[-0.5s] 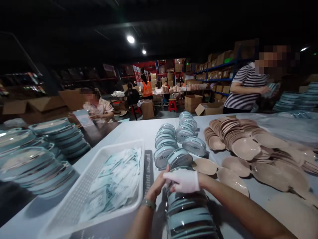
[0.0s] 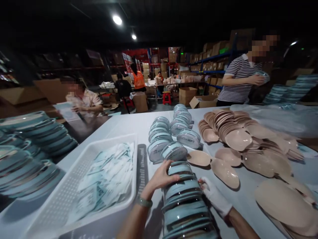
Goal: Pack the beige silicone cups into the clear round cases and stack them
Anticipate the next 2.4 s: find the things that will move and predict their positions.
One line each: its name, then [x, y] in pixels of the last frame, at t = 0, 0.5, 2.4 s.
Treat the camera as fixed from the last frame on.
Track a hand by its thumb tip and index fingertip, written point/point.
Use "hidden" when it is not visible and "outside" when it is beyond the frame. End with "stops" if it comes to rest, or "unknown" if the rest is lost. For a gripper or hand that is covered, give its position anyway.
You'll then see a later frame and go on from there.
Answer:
row of clear round cases with teal rims: [185, 200] [185, 218] outside
left hand: [182, 177]/[176, 163] [183, 177]/[175, 166] outside
right hand: [190, 176]/[190, 175] [165, 216]/[163, 211] outside/[211, 233]

